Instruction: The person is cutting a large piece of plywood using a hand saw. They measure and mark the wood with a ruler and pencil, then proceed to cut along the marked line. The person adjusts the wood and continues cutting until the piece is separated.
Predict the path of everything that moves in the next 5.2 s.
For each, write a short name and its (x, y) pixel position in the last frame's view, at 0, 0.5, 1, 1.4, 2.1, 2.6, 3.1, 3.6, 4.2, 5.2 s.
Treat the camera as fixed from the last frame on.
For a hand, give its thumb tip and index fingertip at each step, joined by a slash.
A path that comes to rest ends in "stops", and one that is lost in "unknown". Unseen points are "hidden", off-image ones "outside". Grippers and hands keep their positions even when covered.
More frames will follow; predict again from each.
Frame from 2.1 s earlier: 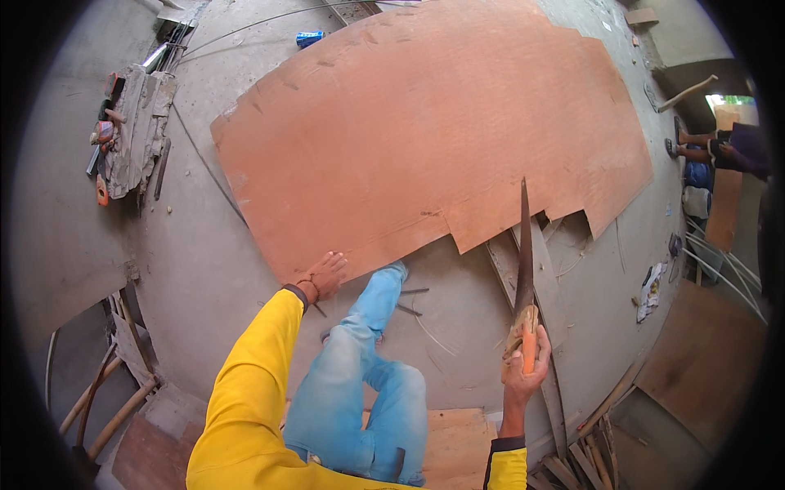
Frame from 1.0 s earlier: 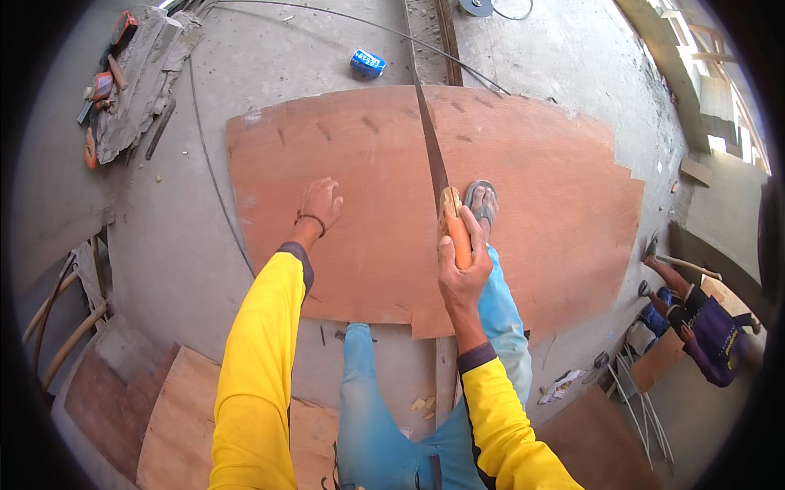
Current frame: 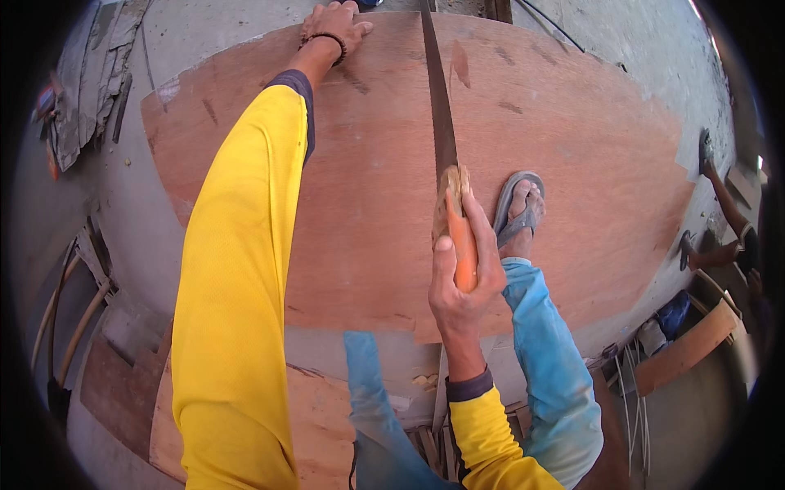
hand saw with orange handle: (449, 159) (454, 178) (449, 165) (443, 191) (445, 93) (435, 135) (433, 189) (434, 250) (428, 224) (418, 218)
large notched plywood sheet: (411, 171) (412, 166) (398, 162) (390, 165) (408, 175) (406, 190) (399, 182) (403, 187) stops
right hand: (447, 238)/(470, 197) (456, 237)/(479, 198) (450, 223)/(473, 184) (448, 251)/(470, 214) (453, 136)/(469, 108) (438, 191)/(456, 155) (438, 255)/(455, 220) (436, 320)/(451, 291) (429, 282)/(439, 255) (414, 266)/(424, 241)

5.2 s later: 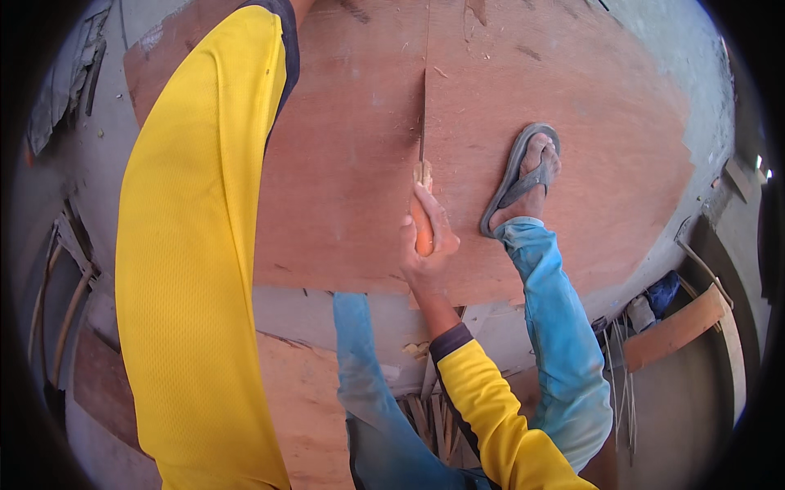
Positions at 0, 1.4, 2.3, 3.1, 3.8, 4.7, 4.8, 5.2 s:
hand saw with orange handle: (422, 165) (427, 178) (425, 193) (421, 239) (421, 260) (416, 259) (415, 262) (422, 287)
large notched plywood sheet: (405, 129) (399, 163) (395, 178) (395, 182) (395, 196) (392, 193) (387, 196) (385, 215)
left hand: outside (167, 207)/(174, 220) (161, 204)/(168, 222) (155, 206)/(165, 222) (149, 213)/(160, 228) (146, 224)/(152, 238) (147, 236)/(148, 241) (159, 267)/(146, 255)
right hand: (418, 221)/(429, 193) (425, 229)/(441, 202) (423, 230)/(437, 206) (423, 287)/(435, 265) (419, 316)/(436, 293) (410, 298)/(429, 272) (409, 306)/(430, 280) (418, 319)/(441, 296)

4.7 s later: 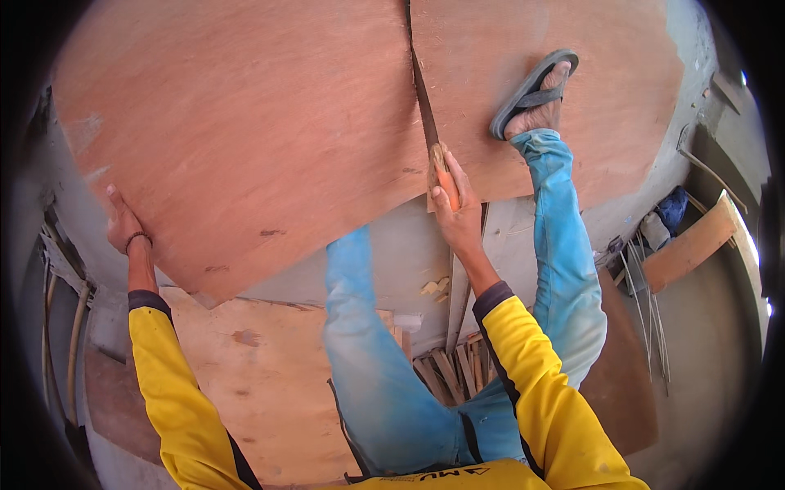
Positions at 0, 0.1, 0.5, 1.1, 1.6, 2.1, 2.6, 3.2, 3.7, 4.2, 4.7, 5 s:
hand saw with orange handle: (432, 137) (431, 144) (447, 159) (444, 183) (439, 199) (414, 164) (428, 161) (436, 145) (440, 173) (447, 153) (434, 176) (448, 229)
large notched plywood sheet: (386, 98) (381, 103) (384, 108) (555, 123) stops
small rectangular plywood piece: hidden hidden hidden (214, 158) (211, 158) (219, 203) (222, 256) (205, 151) (282, 196) (271, 254) (269, 266) (157, 238)
left hand: (115, 183)/(125, 207) (117, 198)/(121, 211) (130, 223)/(117, 218) (116, 266)/(101, 265) (99, 274)/(87, 272) (90, 381)/(63, 348) unknown
right hand: (435, 185)/(450, 152) (434, 200)/(452, 164) (451, 207)/(472, 172) (464, 235)/(472, 207) (457, 248)/(466, 220) (418, 207)/(431, 179) (437, 220)/(448, 187) (421, 197)/(440, 167) (451, 239)/(456, 205) (465, 182)/(471, 158) (449, 207)/(456, 185) (455, 260)/(465, 234)

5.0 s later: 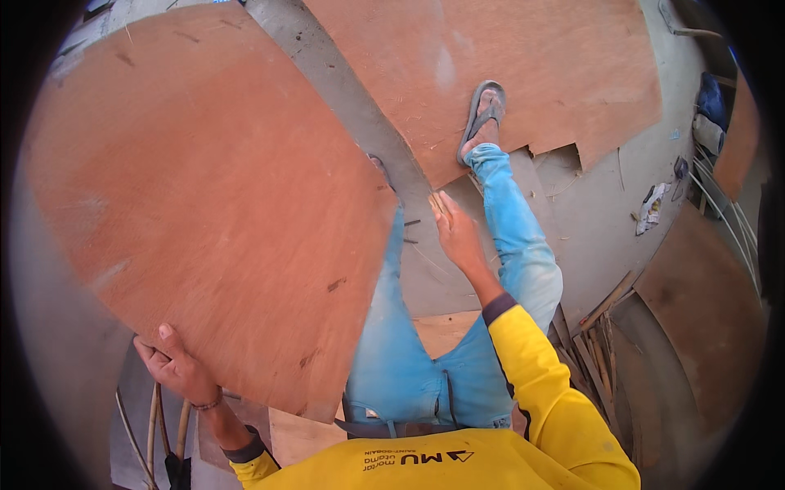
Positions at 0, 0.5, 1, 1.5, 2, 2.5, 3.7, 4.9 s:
hand saw with orange handle: (432, 194) (442, 213) (456, 317) (433, 274) (417, 262) (423, 261) stops
small rectangular plywood piece: (215, 202) (254, 214) (300, 214) (334, 224) (316, 231) (315, 243) (388, 388) (267, 260)
left hand: (160, 325)/(157, 316) (192, 284)/(188, 281) (220, 263)/(210, 252) (250, 271)/(236, 253) (260, 301)/(253, 292) (277, 311)/(266, 292) (184, 405)/(139, 383) (158, 336)/(173, 314)
right hand: (437, 214)/(443, 192) (475, 292)/(485, 256) (472, 337)/(494, 320) (427, 311)/(437, 302) (394, 299)/(406, 287) (410, 299)/(398, 292) (406, 434)/(393, 414) (408, 315)/(410, 291)

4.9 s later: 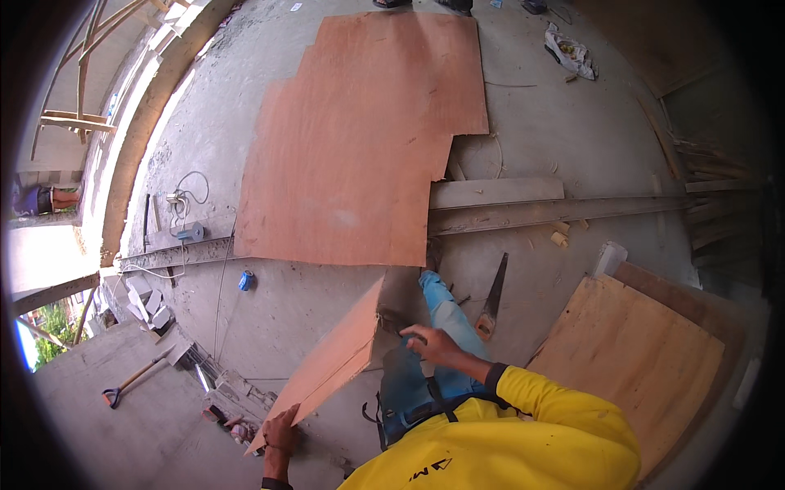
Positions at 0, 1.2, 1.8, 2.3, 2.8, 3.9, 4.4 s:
large notched plywood sheet: (362, 141) (381, 125) (450, 136) (518, 181) (565, 297) outside outside
small rectangular plywood piece: (329, 365) (334, 375) (325, 394) (306, 399) (294, 359) (336, 382) (341, 392)
left hand: (294, 421)/(298, 408) (313, 444)/(310, 430) (309, 471)/(307, 467) (298, 462)/(294, 462) (271, 426)/(261, 415) (296, 408)/(287, 405) (304, 409)/(295, 404)
right hand: (407, 342)/(403, 331) (457, 133)/(465, 135) (526, 55)/(534, 60) (574, 66)/(585, 55) (674, 170)/(678, 166) outside outside

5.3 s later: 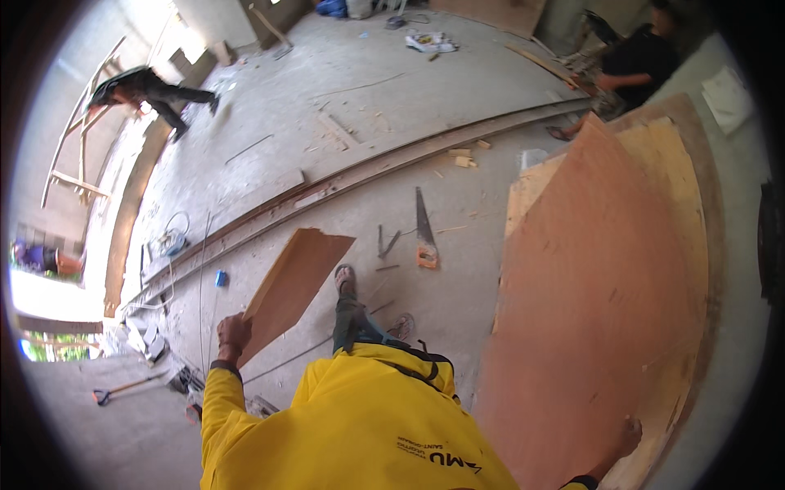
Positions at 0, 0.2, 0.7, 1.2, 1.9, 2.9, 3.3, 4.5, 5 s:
large notched plywood sheet: (589, 312) (592, 323) (583, 293) (594, 299) stops
small rectangular plywood piece: (292, 284) (291, 290) (277, 305) (263, 303) (257, 245) (280, 232) (281, 204) (335, 201) (362, 137)
left hand: (251, 320)/(246, 321) (253, 315)/(246, 318) (247, 338)/(244, 339) (224, 339)/(218, 342) (226, 285)/(223, 287) (235, 305)/(236, 295) (228, 254)/(223, 242) (257, 296)/(255, 292) (309, 196)/(317, 199)
right hand: (632, 414)/(636, 420) (625, 432)/(625, 438) (628, 404)/(637, 409) (611, 362)/(625, 359) (463, 330)/(470, 323) (255, 232)/(277, 225) (233, 236)/(255, 227) (370, 228)/(374, 224) (388, 165)/(386, 163)

